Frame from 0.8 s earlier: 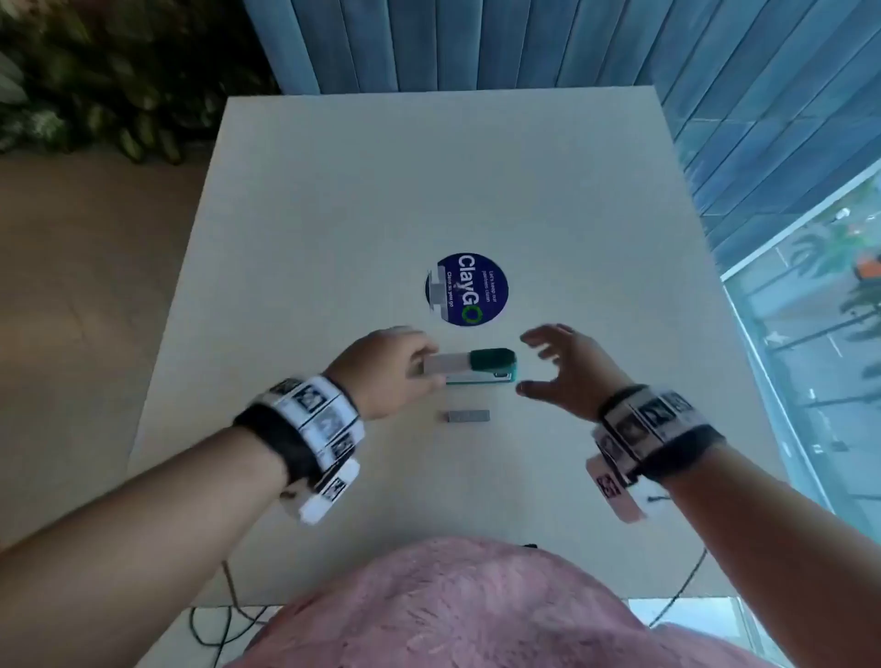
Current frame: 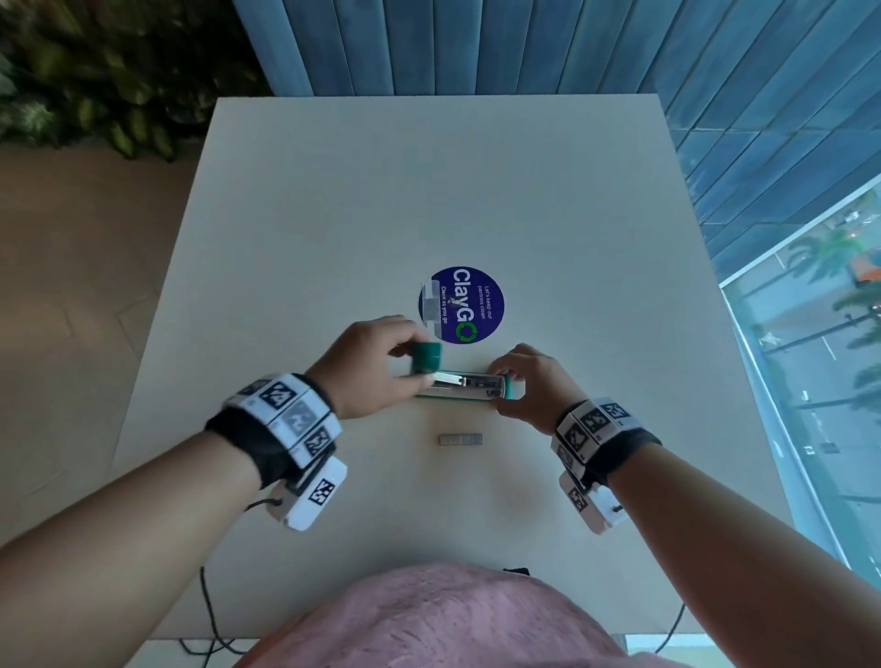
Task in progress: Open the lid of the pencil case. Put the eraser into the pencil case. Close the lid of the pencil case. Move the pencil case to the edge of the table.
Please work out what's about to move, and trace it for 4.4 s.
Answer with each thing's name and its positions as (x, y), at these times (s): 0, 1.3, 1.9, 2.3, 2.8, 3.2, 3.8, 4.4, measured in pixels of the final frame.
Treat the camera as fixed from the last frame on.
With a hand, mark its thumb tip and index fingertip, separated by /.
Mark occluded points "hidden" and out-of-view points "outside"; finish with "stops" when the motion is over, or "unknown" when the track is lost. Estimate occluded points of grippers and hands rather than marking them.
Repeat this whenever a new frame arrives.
green and white stapler-like hinged case: (460, 379) (417, 387) (413, 385) (413, 386) (416, 386) (424, 379) (475, 380) (469, 381)
small gray strip of staples: (460, 439) (461, 448) (471, 380) (469, 382) (473, 381) (473, 381) hidden hidden
left hand: (431, 383)/(431, 358) (355, 402)/(354, 380) (354, 402)/(356, 383) (355, 402)/(356, 384) (354, 406)/(356, 381) (356, 383)/(361, 354) (483, 392)/(484, 366) (468, 409)/(470, 351)
right hand: (496, 404)/(488, 379) (468, 456)/(466, 451) (483, 384)/(481, 382) (484, 383)/(481, 381) (495, 398)/(495, 365) (502, 400)/(497, 376) (504, 396)/(504, 380) (500, 404)/(502, 379)

